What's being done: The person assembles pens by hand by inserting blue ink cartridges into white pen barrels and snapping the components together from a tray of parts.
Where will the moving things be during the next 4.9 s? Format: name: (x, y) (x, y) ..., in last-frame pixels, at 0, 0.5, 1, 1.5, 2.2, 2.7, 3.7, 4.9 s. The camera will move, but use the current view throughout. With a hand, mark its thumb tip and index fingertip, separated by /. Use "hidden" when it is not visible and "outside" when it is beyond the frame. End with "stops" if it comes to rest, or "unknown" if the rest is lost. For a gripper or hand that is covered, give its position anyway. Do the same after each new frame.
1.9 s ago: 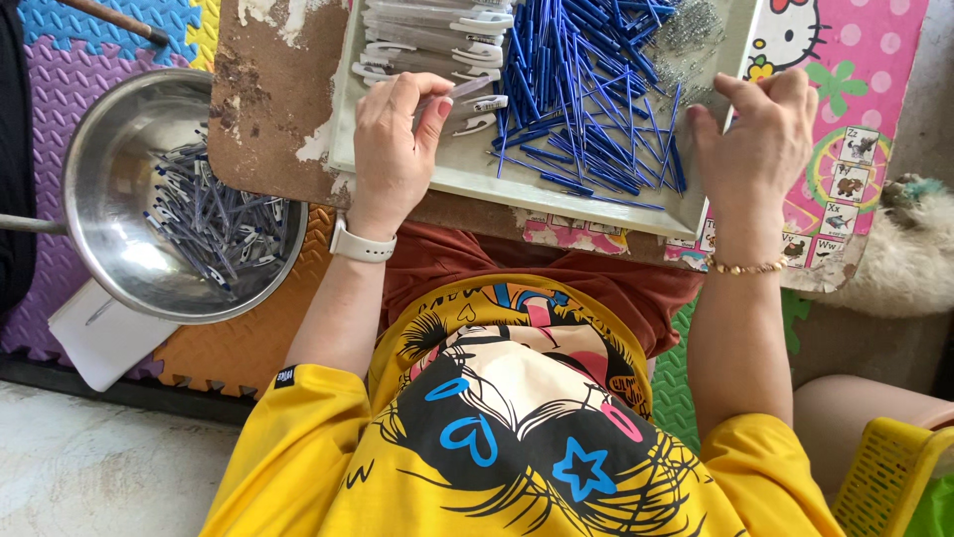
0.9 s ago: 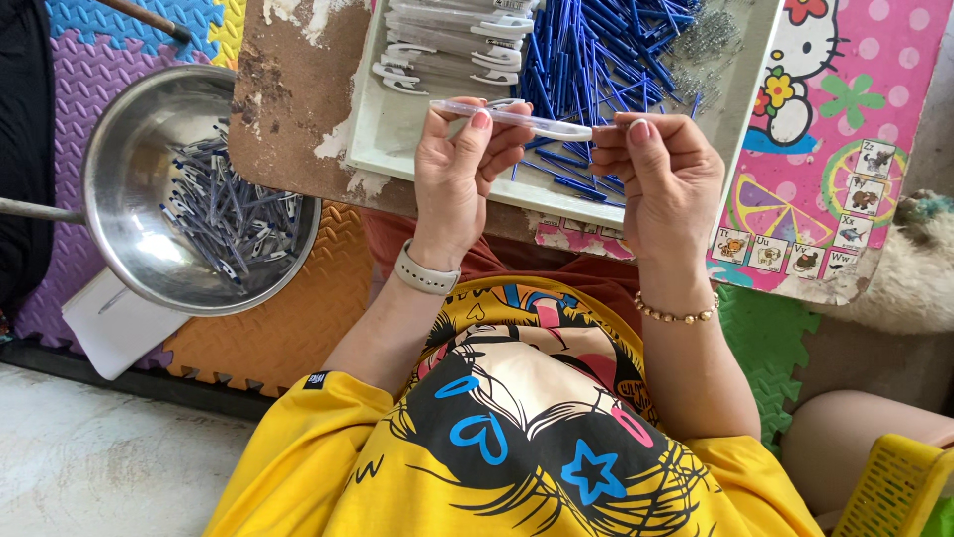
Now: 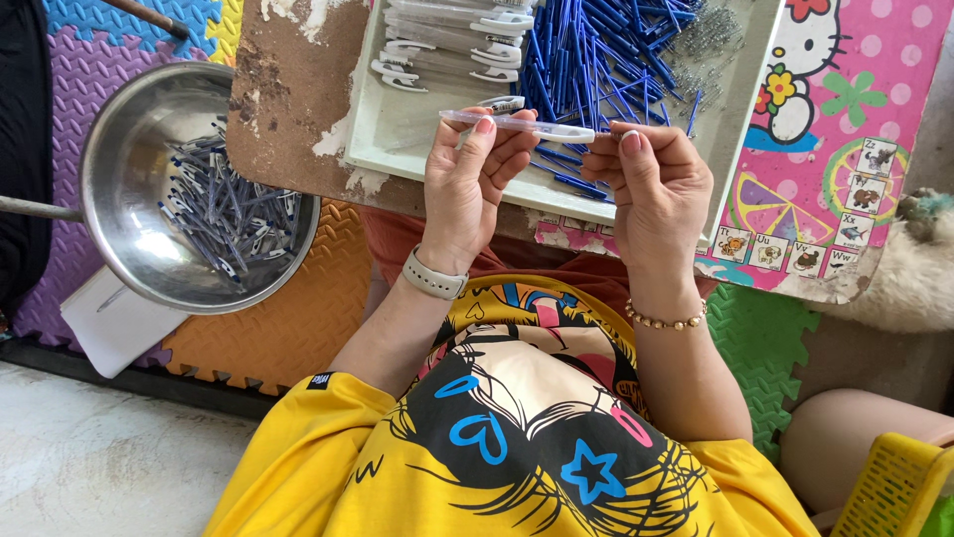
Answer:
clear pen barrel with white clip: (517, 125) (523, 133) (475, 111) (480, 119) (484, 122) (497, 124) (494, 121) (491, 133)
blue ink cartridge: hidden hidden hidden hidden hidden (652, 90) (525, 120) (504, 135)
left hand: (483, 122)/(484, 113) (488, 124)/(492, 126) (439, 109)/(453, 118) (448, 118)/(467, 120) (453, 120)/(463, 124) (466, 123)/(473, 126) (465, 122)/(481, 125) (454, 127)/(458, 128)
right hand: (633, 137)/(619, 128) (605, 146)/(599, 135) (618, 129)/(621, 121) (596, 103)/(598, 73) (600, 96)/(617, 57) (641, 91)/(735, 38) (623, 130)/(650, 79) (591, 157)/(589, 146)

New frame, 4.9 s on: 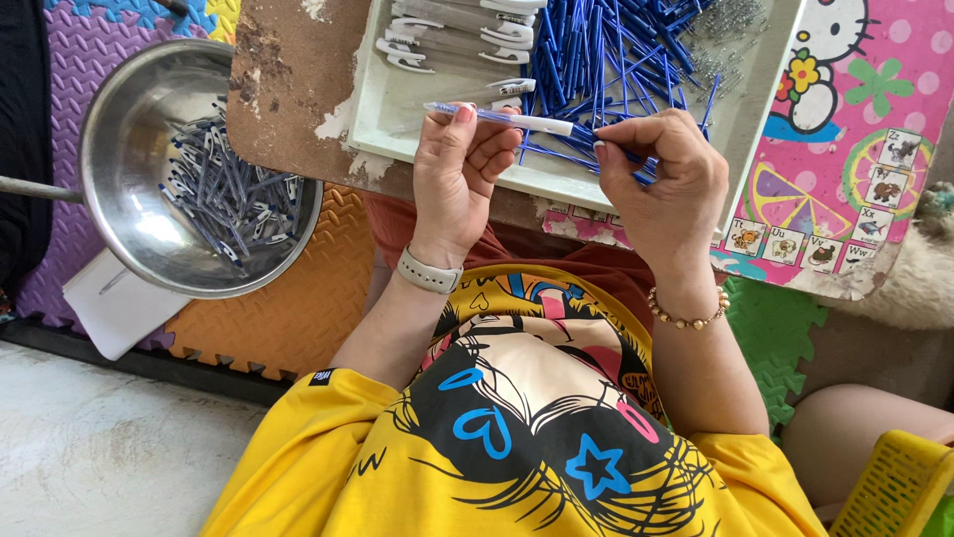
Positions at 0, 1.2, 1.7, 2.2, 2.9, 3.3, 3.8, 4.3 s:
clear pen barrel with white clip: (501, 118) (507, 124) (514, 127) (528, 126) (538, 133) stops
blue ink cartridge: (514, 121) (507, 124) (514, 127) (528, 126) (535, 133) stops
left hand: (463, 112)/(467, 112) (474, 117)/(471, 125) (481, 121)/(478, 129) (498, 121)/(493, 125) (511, 129)/(499, 136) stops
right hand: (606, 145)/(604, 133) (608, 139)/(612, 131) (611, 136)/(614, 131) (618, 135)/(611, 129) (634, 125)/(619, 120) (630, 127)/(623, 130) (633, 127)/(625, 138) (639, 124)/(620, 125)

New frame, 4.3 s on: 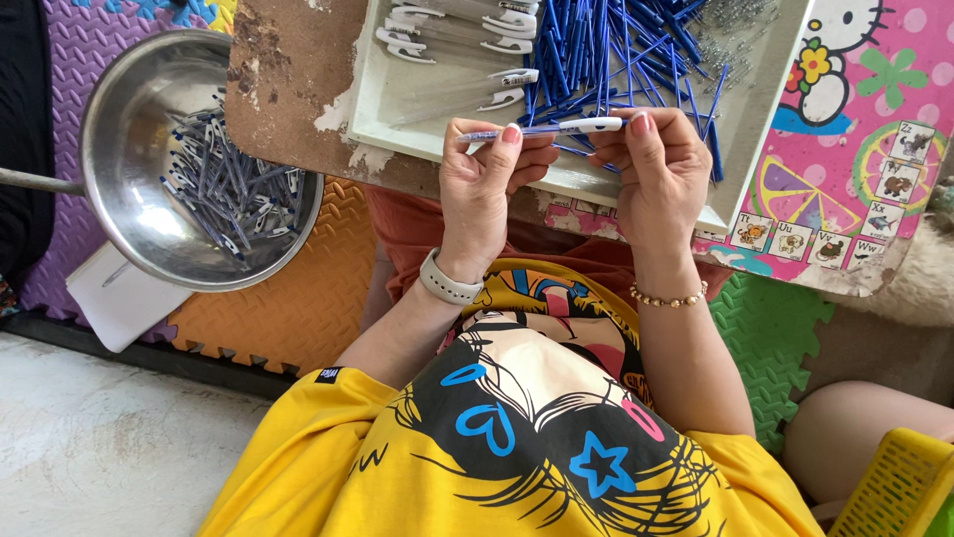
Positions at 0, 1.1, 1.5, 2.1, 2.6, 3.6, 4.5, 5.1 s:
right hand: (644, 117)/(624, 118) (643, 116)/(635, 131) (630, 121)/(624, 131) stops

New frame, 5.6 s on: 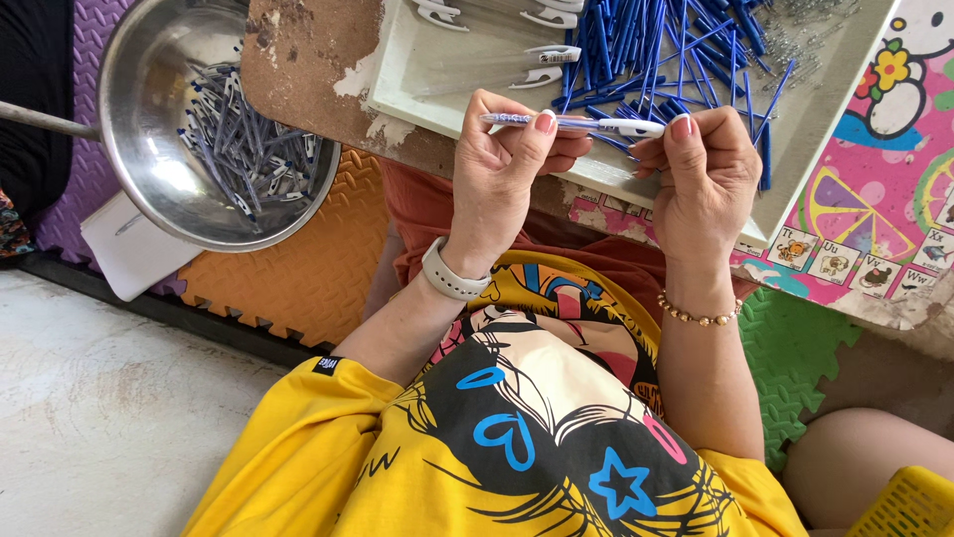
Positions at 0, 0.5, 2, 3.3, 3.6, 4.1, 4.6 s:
clear pen barrel with white clip: (572, 124) (576, 125) (576, 126) (607, 155) stops
blue ink cartridge: (571, 124) (575, 125) (575, 126) (602, 158) stops
left hand: (550, 120)/(529, 123) (552, 123)/(534, 126) (552, 125)/(532, 124) (568, 175)/(580, 165) stops
right hand: (682, 119)/(673, 140) (686, 119)/(670, 150) (689, 123)/(677, 149) (694, 122)/(682, 126) (695, 125)/(681, 122) (693, 125)/(678, 114) (685, 130)/(688, 134)

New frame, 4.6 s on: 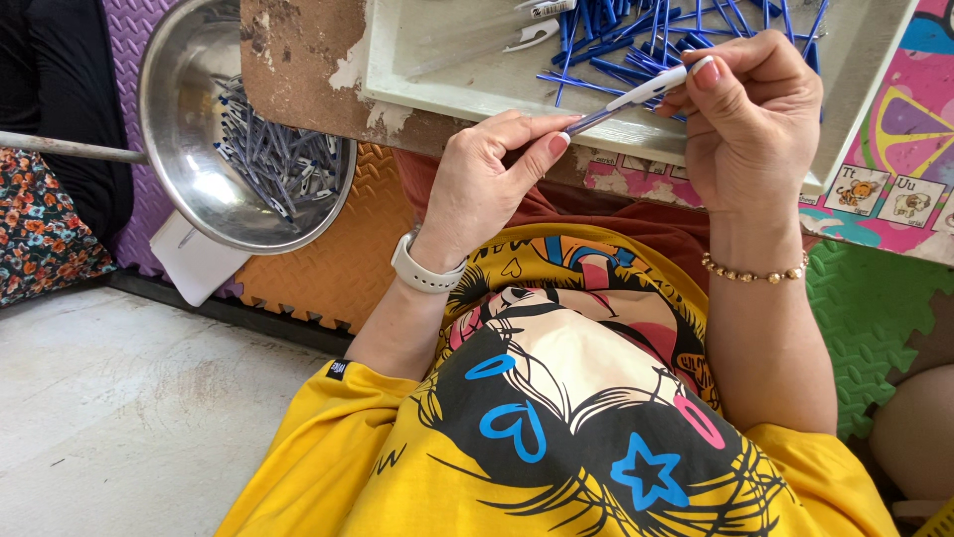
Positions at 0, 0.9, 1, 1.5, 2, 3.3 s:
clear pen barrel with white clip: (608, 109) (515, 89) (304, 53) hidden hidden hidden
clear pen barrel with white clip: (487, 49) (487, 49) (487, 49) (487, 49) (490, 53) (552, 16)
left hand: (563, 141)/(578, 119) (511, 109)/(514, 100) (321, 65)/(318, 64) (172, 100)/(143, 72) (491, 56)/(475, 44) (545, 25)/(539, 6)
right hand: (701, 64)/(707, 69) (679, 75)/(660, 74) (681, 74)/(663, 74) (675, 80)/(660, 79) (739, 75)/(736, 73) outside

